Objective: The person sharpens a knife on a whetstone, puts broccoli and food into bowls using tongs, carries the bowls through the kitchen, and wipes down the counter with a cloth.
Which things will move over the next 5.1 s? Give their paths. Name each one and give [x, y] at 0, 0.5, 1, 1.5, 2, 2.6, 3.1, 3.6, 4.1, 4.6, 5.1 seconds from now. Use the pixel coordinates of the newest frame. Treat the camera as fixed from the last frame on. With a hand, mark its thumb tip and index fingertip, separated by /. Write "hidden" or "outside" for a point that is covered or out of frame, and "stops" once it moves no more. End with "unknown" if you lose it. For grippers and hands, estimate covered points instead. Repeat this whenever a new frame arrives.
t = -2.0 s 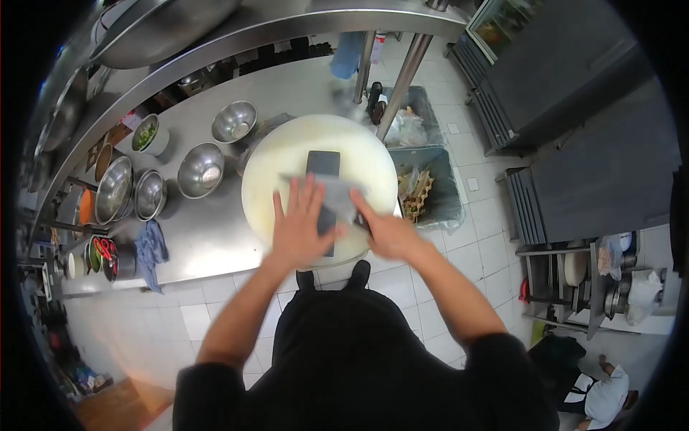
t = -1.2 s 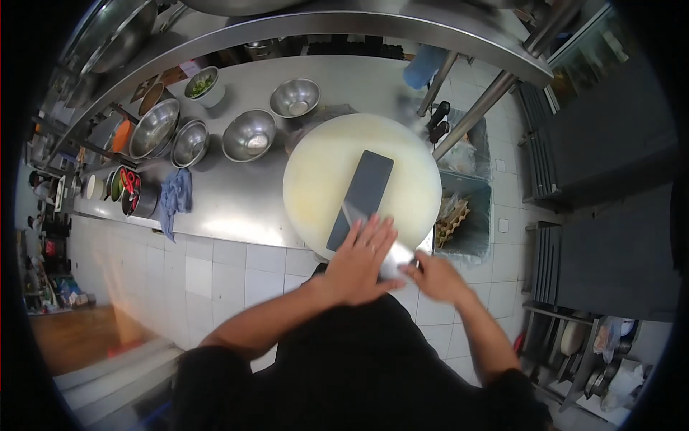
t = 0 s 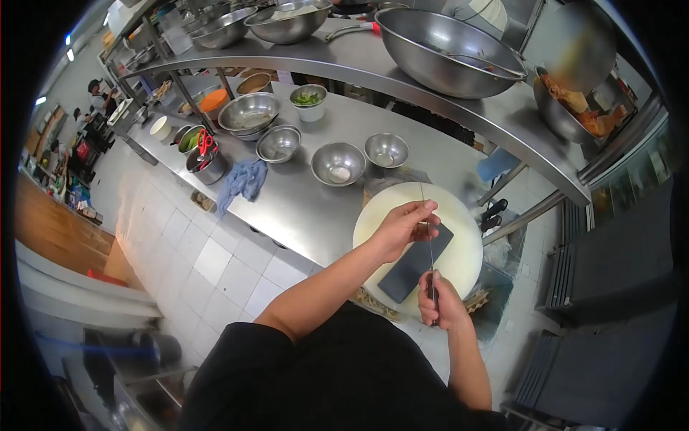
wide-bladed kitchen knife: [430, 246] [430, 263] [438, 278] [469, 253] [459, 227] [444, 264] [444, 264] [444, 264] [444, 264] hidden hidden
medium steel bowl: [338, 164] [338, 164] [338, 164] [338, 164] [338, 164] [338, 164] [286, 187] [173, 316] [181, 331] [151, 246] [136, 208]
small steel bowl: [385, 151] [385, 151] [385, 151] [385, 151] [385, 151] [385, 151] [348, 157] [221, 246] hidden hidden hidden
left hand: [427, 202]/[436, 208] [427, 205]/[442, 225] [439, 225]/[452, 238] [328, 187]/[326, 191] [289, 177]/[289, 186] [277, 151]/[284, 176] [261, 193]/[268, 194] [175, 331]/[178, 333] [185, 343]/[190, 344] [149, 258]/[151, 261] [134, 219]/[136, 221]
right hand: [437, 268]/[424, 288] [440, 289]/[428, 306] [447, 306]/[436, 320] [468, 280]/[475, 280] [419, 222]/[434, 215] [388, 155]/[386, 164] [354, 179]/[354, 181] [232, 251]/[231, 257] [196, 227]/[200, 232] [179, 196]/[184, 201] [157, 126]/[161, 127]

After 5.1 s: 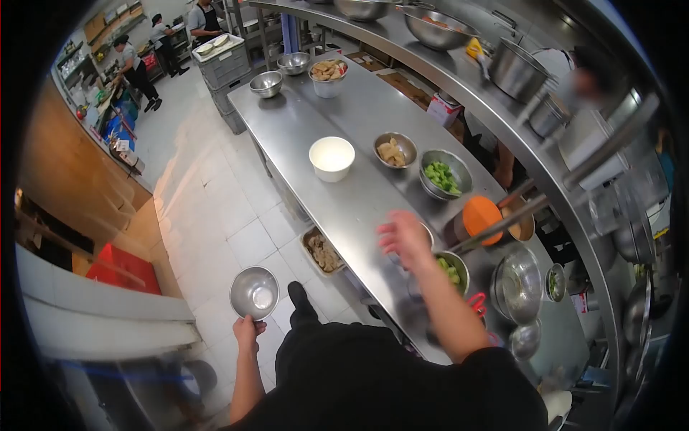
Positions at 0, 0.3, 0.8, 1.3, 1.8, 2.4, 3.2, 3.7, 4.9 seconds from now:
medium steel bowl: [254, 293] [244, 201] [284, 131] stops
white paper bowl: [332, 157] [332, 157] [332, 157] [351, 165] [360, 169] [364, 172] [369, 174] [391, 181] [399, 188]
metal tongs: hidden hidden hidden [473, 332] [475, 330] [473, 341] [450, 174] [450, 170] [442, 166]
left hand: [251, 316]/[253, 318] [231, 222]/[235, 226] [280, 145]/[281, 160] [332, 159]/[334, 155] [343, 160]/[344, 159] [347, 155]/[348, 165] [353, 161]/[353, 167] [377, 170]/[375, 174] [385, 177]/[383, 175]
right hand: [392, 217]/[389, 214] [447, 186]/[439, 193] [469, 253]/[471, 262] [470, 342]/[475, 345] [470, 342]/[473, 340] [473, 356]/[486, 357] [451, 184]/[456, 189] [453, 182]/[457, 189] [443, 173]/[450, 180]

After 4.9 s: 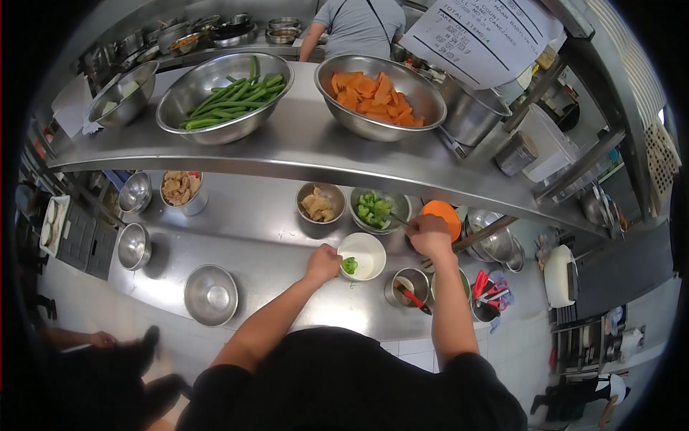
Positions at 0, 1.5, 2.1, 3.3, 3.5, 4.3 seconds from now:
metal tongs: [398, 221] [383, 212] [383, 213] [385, 210] [384, 209] [390, 204]
broccoli florets: [374, 209] [374, 209] [374, 209] [350, 262] stops
right hand: [408, 230]/[412, 227] [389, 218]/[395, 218] [391, 219]/[400, 214] [394, 218]/[401, 215] [393, 216]/[400, 214] [399, 215]/[404, 207]

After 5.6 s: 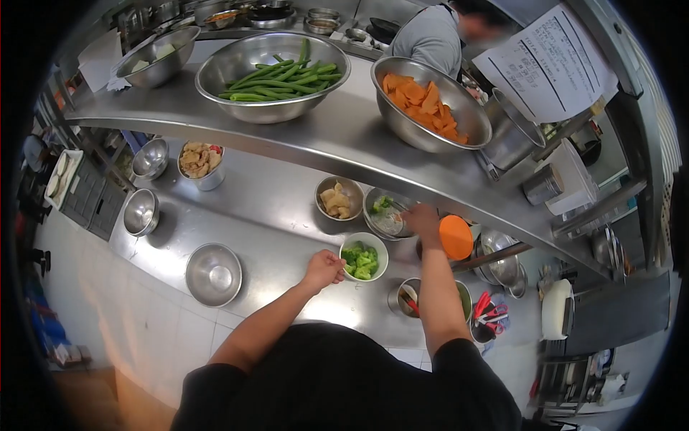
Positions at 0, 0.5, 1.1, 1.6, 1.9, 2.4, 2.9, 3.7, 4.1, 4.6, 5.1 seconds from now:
medium steel bowl: [213, 275] [213, 275] [213, 275] [213, 275] [213, 275] [213, 275] [213, 275] [214, 275] [254, 277] [259, 288] [127, 304]
white paper bowl: [364, 258] [363, 257] [346, 251] [303, 203] [314, 197] stops
metal tongs: [398, 208] [384, 211] [374, 253] [396, 293] [500, 318] hidden hidden hidden hidden hidden hidden
white tub of fried food: [201, 164] [201, 164] [201, 164] [201, 164] [201, 164] [201, 164] [204, 165] [239, 165] stops
broccoli florets: [361, 260] [360, 260] [344, 255] [304, 206] [314, 198] stops
left hand: [345, 261]/[339, 262] [344, 260]/[339, 262] [325, 255]/[322, 256] [295, 218]/[293, 219] [247, 210]/[246, 207] [184, 192]/[180, 197] [196, 173]/[192, 175] [195, 250]/[193, 258] [232, 285]/[235, 278] [247, 313]/[248, 307] [134, 321]/[136, 317]
right hand: [402, 214]/[412, 214] [390, 216]/[399, 216] [383, 266]/[391, 261] [399, 307]/[406, 302] [483, 326]/[493, 325] [499, 309]/[507, 303] [427, 312]/[433, 304] [338, 325]/[343, 317] [354, 353]/[356, 345] [384, 400]/[387, 392] [337, 376]/[340, 371]

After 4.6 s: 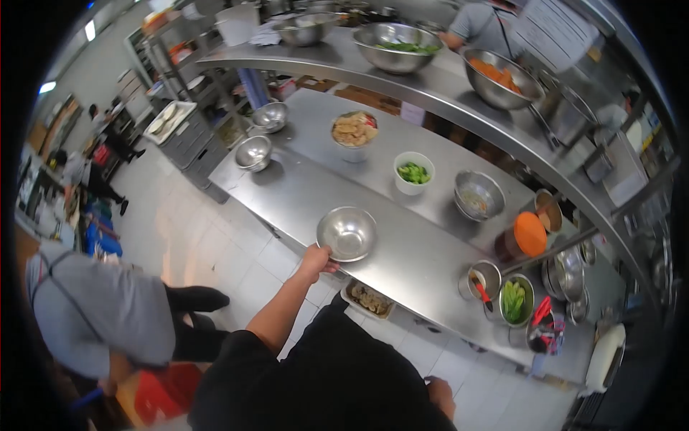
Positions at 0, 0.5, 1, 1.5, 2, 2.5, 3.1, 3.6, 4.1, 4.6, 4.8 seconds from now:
medium steel bowl: [347, 234] [211, 224] [136, 113] [134, 123] hidden hidden hidden hidden hidden hidden hidden
blue cloth: [558, 329] [558, 329] [558, 329] [558, 329] [558, 329] [558, 329] [565, 337] [579, 348] [587, 340] [600, 318] [601, 319]
left hand: [329, 250]/[331, 248] [213, 237]/[216, 236] [122, 109]/[135, 108] [273, 226]/[276, 234] [319, 315]/[322, 300] [389, 348]/[389, 336] [565, 351]/[569, 333] [576, 358]/[581, 345] [584, 349]/[587, 333] [598, 325]/[599, 312] [598, 327]/[599, 313]
right hand: [420, 386]/[425, 380] [386, 347]/[390, 345] [351, 311]/[356, 314] [352, 321]/[355, 326] [392, 419]/[391, 420] outside outside outside outside outside [606, 400]/[609, 396]

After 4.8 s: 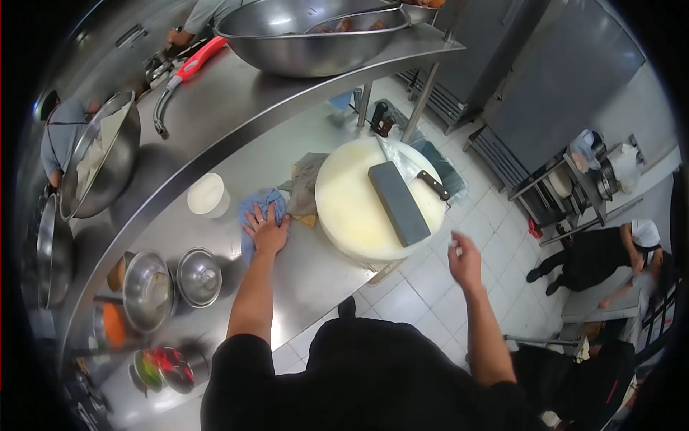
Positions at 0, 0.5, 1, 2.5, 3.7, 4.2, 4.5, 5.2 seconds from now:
wide-bladed kitchen knife: [407, 167] [407, 164] [446, 210] [425, 197] [438, 204] [435, 208] [397, 167] [418, 207]
blue cloth: [263, 219] [274, 269] stops
left hand: [286, 218]/[271, 204] [304, 269]/[282, 256] [469, 221]/[443, 197] [453, 214]/[420, 191] [468, 222]/[433, 197] [467, 227]/[435, 203] [428, 175]/[390, 159] [455, 224]/[417, 200]
right hand: [452, 247]/[453, 234] [435, 187]/[432, 173] [466, 205]/[464, 207] [445, 194]/[442, 192] [462, 205]/[462, 207] [461, 209]/[459, 206] [421, 178]/[424, 175] [444, 210]/[441, 200]

